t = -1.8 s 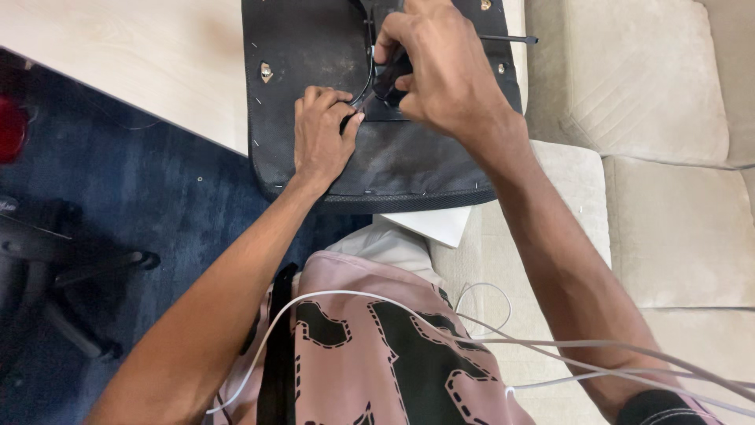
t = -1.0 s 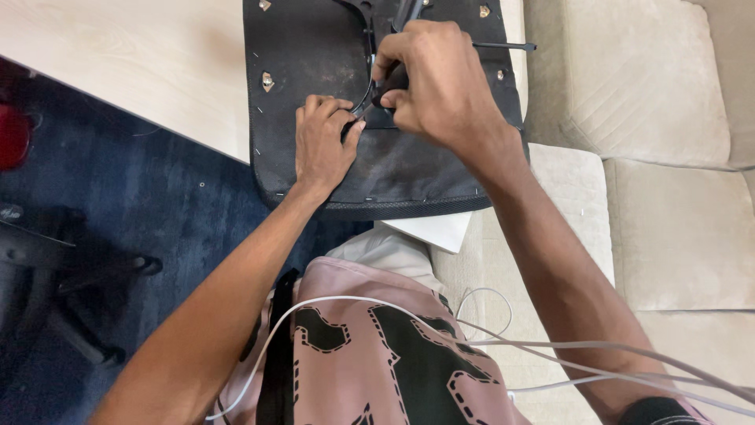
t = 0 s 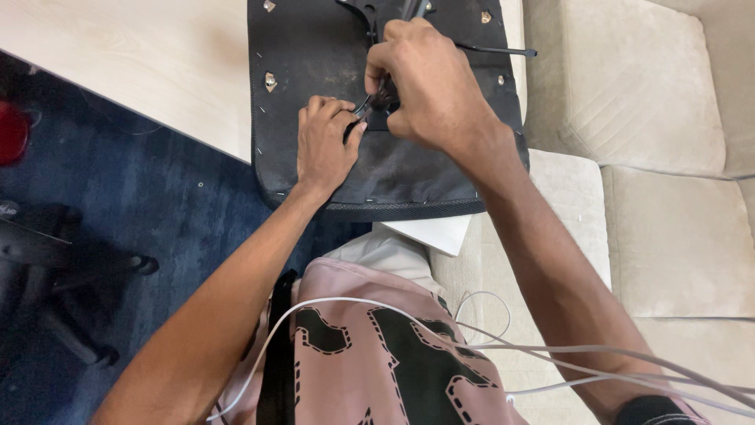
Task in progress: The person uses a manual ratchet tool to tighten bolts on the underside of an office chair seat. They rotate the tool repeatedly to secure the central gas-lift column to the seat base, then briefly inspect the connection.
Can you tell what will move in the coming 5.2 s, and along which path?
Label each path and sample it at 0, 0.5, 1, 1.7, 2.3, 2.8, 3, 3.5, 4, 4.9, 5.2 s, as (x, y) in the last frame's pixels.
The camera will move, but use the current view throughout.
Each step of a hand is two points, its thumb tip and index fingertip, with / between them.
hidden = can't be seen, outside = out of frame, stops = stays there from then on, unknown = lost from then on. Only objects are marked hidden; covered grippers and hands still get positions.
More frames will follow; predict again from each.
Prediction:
right hand: (407, 109)/(386, 91) (390, 92)/(397, 78) (396, 95)/(404, 64) (406, 108)/(390, 82) (396, 91)/(400, 62) (381, 57)/(411, 49) (384, 80)/(392, 65) (371, 92)/(378, 60) (387, 84)/(392, 67) (406, 110)/(394, 74) (389, 102)/(388, 71)

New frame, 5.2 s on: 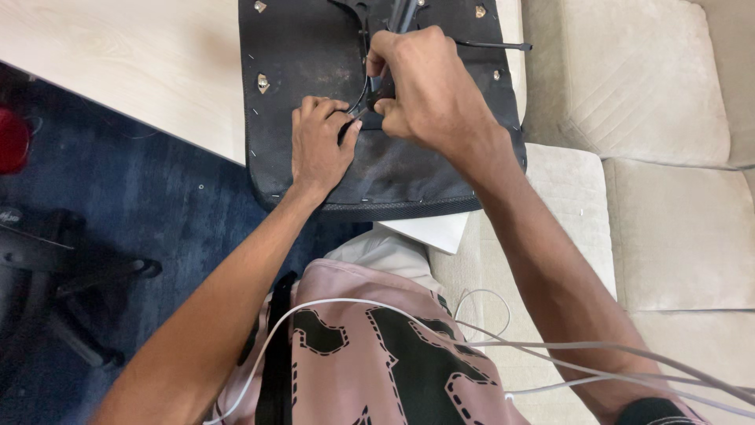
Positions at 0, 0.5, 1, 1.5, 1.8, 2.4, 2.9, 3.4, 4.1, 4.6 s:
black-handled screwdriver: (381, 91) (378, 86) (372, 108) (369, 110) (366, 110) (364, 111) (366, 110) (379, 94) (368, 70) (365, 38)
right hand: (380, 102)/(378, 71) (383, 91)/(380, 59) (393, 79)/(413, 86) (392, 84)/(408, 92) (390, 82)/(408, 92) (378, 91)/(393, 87) (378, 74)/(397, 76) (393, 105)/(381, 71) (385, 60)/(376, 40) (346, 46)/(357, 10)

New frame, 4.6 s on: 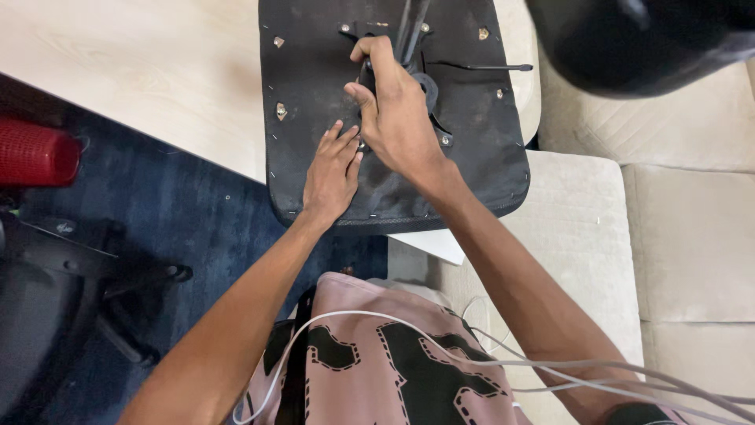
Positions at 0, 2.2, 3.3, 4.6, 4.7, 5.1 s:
black-handled screwdriver: (369, 78) (561, 83) (408, 102) (391, 105) (397, 104) (382, 108)
left hand: (358, 153)/(357, 137) (375, 162)/(371, 138) (375, 159)/(372, 148) stops
right hand: (352, 84)/(361, 55) (588, 16)/(608, 3) (379, 99)/(399, 80) (370, 115)/(384, 78) (375, 103)/(393, 79) (380, 110)/(373, 94)

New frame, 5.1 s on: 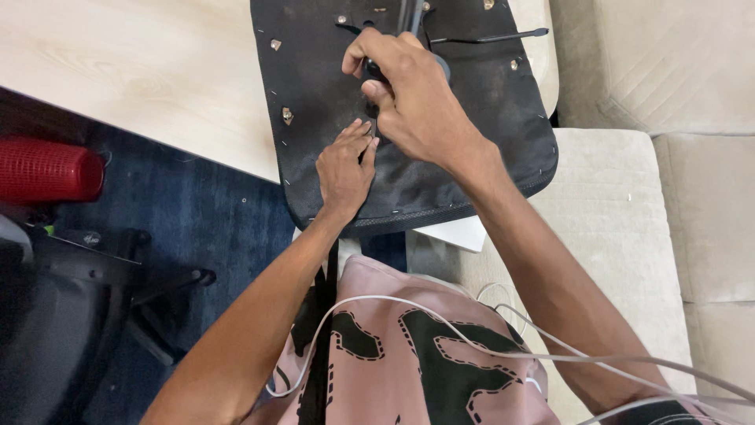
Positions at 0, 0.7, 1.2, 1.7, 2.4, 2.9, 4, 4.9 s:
black-handled screwdriver: (373, 83) (382, 95) (384, 97) (386, 103) (385, 94) (386, 106) stops
right hand: (370, 86)/(360, 68) (389, 81)/(385, 72) (386, 96)/(386, 80) (378, 77)/(411, 70) (385, 100)/(383, 68) (391, 113)/(384, 108) (402, 91)/(431, 83) (387, 97)/(407, 76)

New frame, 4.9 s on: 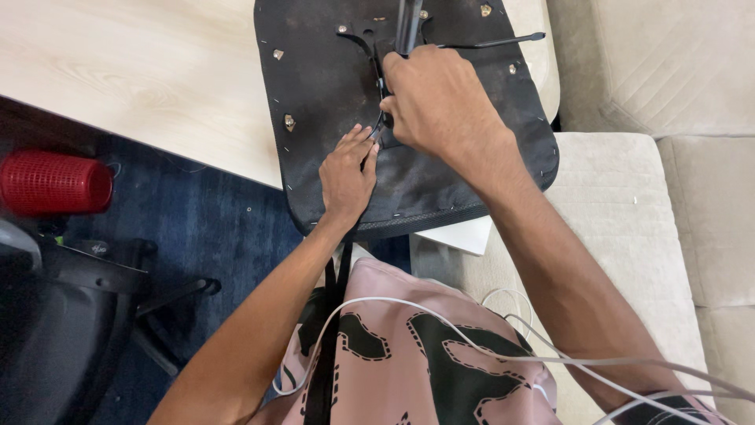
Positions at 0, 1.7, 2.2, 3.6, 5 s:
right hand: (385, 102)/(404, 81) (397, 111)/(393, 89) (379, 94)/(415, 88) (387, 110)/(396, 86) (393, 105)/(399, 91)

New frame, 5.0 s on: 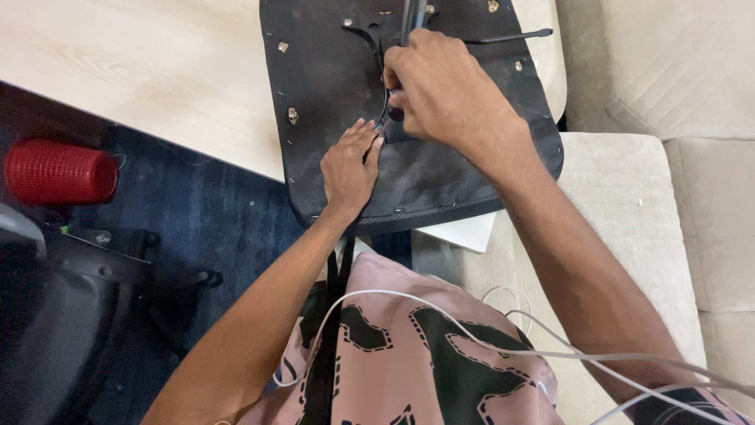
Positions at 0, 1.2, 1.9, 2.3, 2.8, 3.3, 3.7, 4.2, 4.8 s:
right hand: (396, 98)/(402, 84) (387, 114)/(385, 85) (396, 108)/(389, 93) (377, 102)/(399, 80) (394, 116)/(386, 101) (390, 89)/(415, 81) (403, 103)/(396, 79) (383, 91)/(415, 83) (404, 107)/(393, 88)

